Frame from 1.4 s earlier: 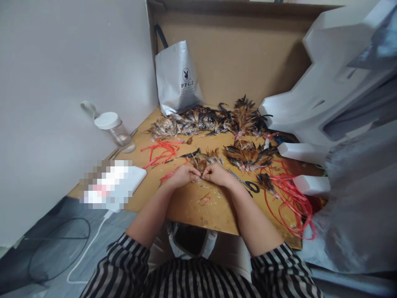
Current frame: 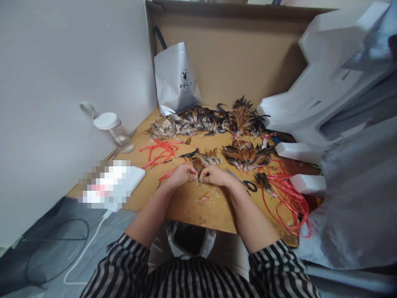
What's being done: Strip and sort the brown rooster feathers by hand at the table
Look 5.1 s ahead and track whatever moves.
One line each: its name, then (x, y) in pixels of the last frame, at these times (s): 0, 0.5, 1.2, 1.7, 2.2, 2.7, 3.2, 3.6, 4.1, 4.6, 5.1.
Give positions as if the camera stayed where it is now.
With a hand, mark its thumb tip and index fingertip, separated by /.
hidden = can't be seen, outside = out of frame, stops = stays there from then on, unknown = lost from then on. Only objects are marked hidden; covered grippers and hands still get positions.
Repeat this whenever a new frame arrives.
bunch of brown rooster feathers: (198, 166) (198, 166) (197, 166) (197, 166) (198, 167) (199, 166) (199, 165) (203, 157) (209, 149) (207, 150) (207, 152)
left hand: (199, 178)/(197, 176) (196, 179)/(197, 176) (193, 175)/(196, 175) (193, 175)/(195, 175) (192, 176)/(194, 177) (190, 177)/(193, 178) (193, 175)/(195, 172) (194, 164)/(193, 164) (207, 159)/(205, 157) (205, 161)/(203, 158) (204, 165)/(205, 162)
right hand: (201, 180)/(200, 181) (200, 175)/(199, 177) (200, 175)/(199, 177) (199, 175)/(197, 177) (201, 175)/(199, 175) (204, 174)/(202, 174) (203, 172)/(202, 173) (213, 153)/(213, 156) (208, 154)/(208, 157) (206, 156)/(210, 161) (206, 160)/(211, 164)

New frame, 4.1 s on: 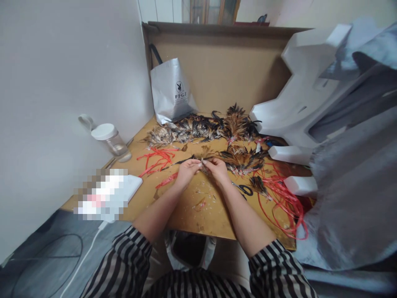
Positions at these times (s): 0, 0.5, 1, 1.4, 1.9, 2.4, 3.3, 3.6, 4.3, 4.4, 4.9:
bunch of brown rooster feathers: (204, 155) (202, 156) (202, 158) (200, 156) (200, 156) (197, 158) (196, 159) (195, 159) (196, 159) (195, 160) (192, 156)
left hand: (202, 165)/(201, 163) (201, 167)/(198, 164) (200, 171)/(201, 168) (199, 167)/(196, 166) (200, 168)/(196, 165) (199, 170)/(199, 168) (198, 166)/(196, 169) (196, 167)/(195, 169) (198, 168)/(194, 171) (196, 169)/(194, 171) (195, 164)/(191, 167)
right hand: (203, 160)/(204, 163) (201, 162)/(205, 167) (201, 166)/(206, 170) (200, 164)/(200, 165) (200, 164)/(201, 167) (200, 165)/(201, 167) (198, 165)/(199, 168) (199, 165)/(199, 167) (198, 167)/(201, 171) (198, 168)/(201, 171) (195, 169)/(197, 170)

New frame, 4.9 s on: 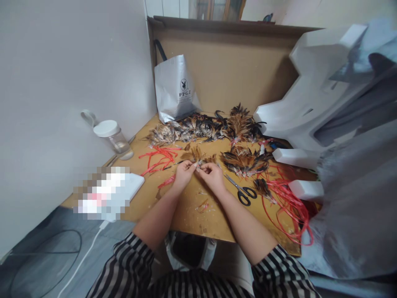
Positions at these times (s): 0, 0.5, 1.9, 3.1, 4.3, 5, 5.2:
bunch of brown rooster feathers: (196, 156) (198, 158) (202, 158) (203, 157) (241, 160) hidden hidden
left hand: (199, 164)/(195, 168) (199, 166)/(196, 169) (203, 169)/(200, 169) (203, 171)/(201, 171) (199, 166)/(198, 167) (192, 162)/(192, 163) (193, 162)/(192, 164)
right hand: (198, 169)/(201, 171) (199, 170)/(198, 173) (203, 165)/(203, 168) (203, 164)/(205, 169) (241, 171)/(241, 173) (223, 166)/(221, 169) (219, 166)/(221, 168)

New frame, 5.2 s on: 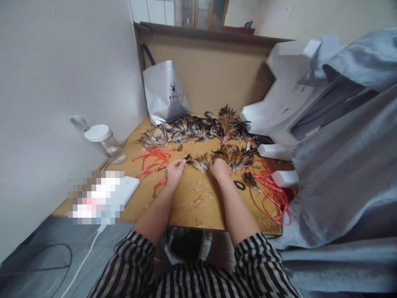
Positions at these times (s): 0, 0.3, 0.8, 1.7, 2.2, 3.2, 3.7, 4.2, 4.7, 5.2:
tuft of pale brown feathers: (207, 160) (202, 164) (202, 162) (197, 162) stops
left hand: (186, 161)/(186, 163) (186, 161)/(186, 163) (190, 162)/(190, 165) (196, 169)/(198, 172) (196, 168)/(197, 170) (197, 171)/(199, 174) (198, 172)/(199, 177) (198, 173)/(200, 177) (198, 170)/(199, 174) (197, 171)/(198, 174)
right hand: (211, 163)/(212, 165) (206, 168)/(206, 170) (203, 165)/(206, 167) (198, 166)/(199, 168) (198, 167)/(199, 169) (198, 168)/(201, 171) (197, 169)/(200, 172) (196, 170)/(198, 170) (198, 168)/(201, 170) (198, 167)/(202, 171)

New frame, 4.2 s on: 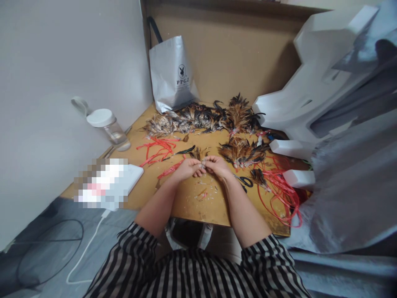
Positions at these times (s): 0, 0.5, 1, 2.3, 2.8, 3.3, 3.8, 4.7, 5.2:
left hand: (204, 166)/(206, 171) (205, 164)/(205, 167) (204, 164)/(204, 167) (203, 163)/(203, 166) (203, 162)/(202, 164) (203, 162)/(201, 164) (203, 162)/(203, 165) stops

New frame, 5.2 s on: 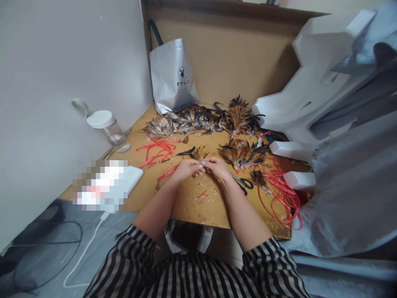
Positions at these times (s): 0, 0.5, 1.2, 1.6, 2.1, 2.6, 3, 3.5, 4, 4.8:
tuft of pale brown feathers: (202, 155) (203, 156) (203, 159) (191, 150) (192, 151) (196, 154) (200, 159) stops
left hand: (204, 166)/(203, 169) (206, 169)/(205, 172) (202, 164)/(202, 166) (193, 155)/(192, 155) (195, 156)/(193, 156) (196, 158)/(196, 158) (199, 161)/(198, 161) (201, 162)/(199, 164) stops
right hand: (202, 162)/(203, 164) (202, 163)/(204, 166) (211, 156)/(210, 157) (209, 161)/(209, 162) (202, 167)/(203, 169) (203, 164)/(204, 167) (200, 165)/(201, 168) (198, 169)/(202, 171) (203, 160)/(208, 164) (205, 158)/(210, 162)

